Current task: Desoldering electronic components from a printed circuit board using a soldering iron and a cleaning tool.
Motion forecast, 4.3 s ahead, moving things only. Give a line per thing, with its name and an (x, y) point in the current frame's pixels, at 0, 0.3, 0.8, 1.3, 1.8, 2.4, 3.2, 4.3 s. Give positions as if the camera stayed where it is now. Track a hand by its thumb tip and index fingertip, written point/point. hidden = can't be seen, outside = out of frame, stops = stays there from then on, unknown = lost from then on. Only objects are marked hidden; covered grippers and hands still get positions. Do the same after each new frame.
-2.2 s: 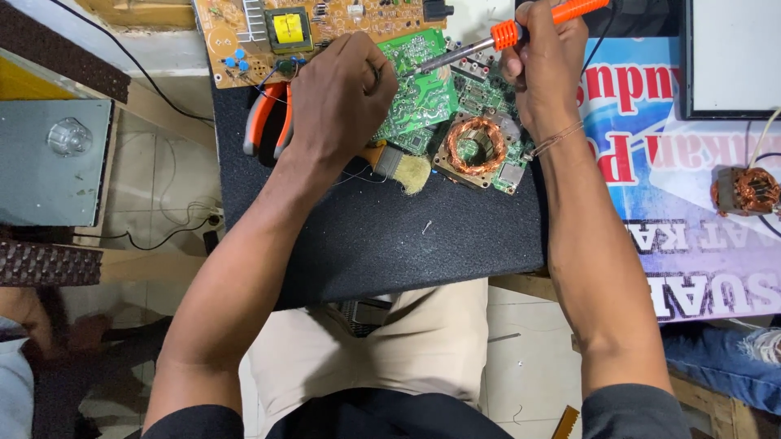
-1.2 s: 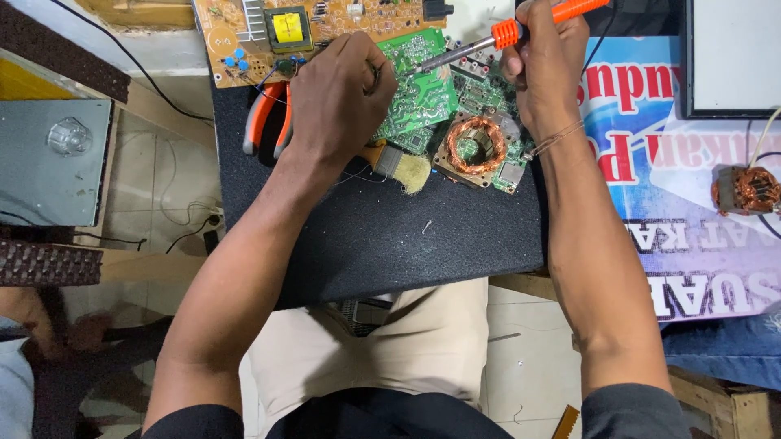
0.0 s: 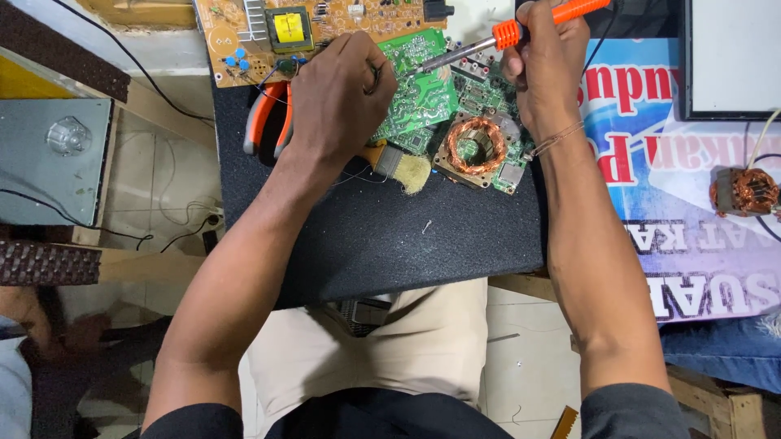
left hand: (382, 61)/(373, 77) (381, 60)/(371, 78) (381, 61)/(372, 78) (381, 61)/(373, 75) (381, 61)/(373, 78) (386, 60)/(376, 78) (394, 60)/(381, 77) (399, 61)/(388, 75)

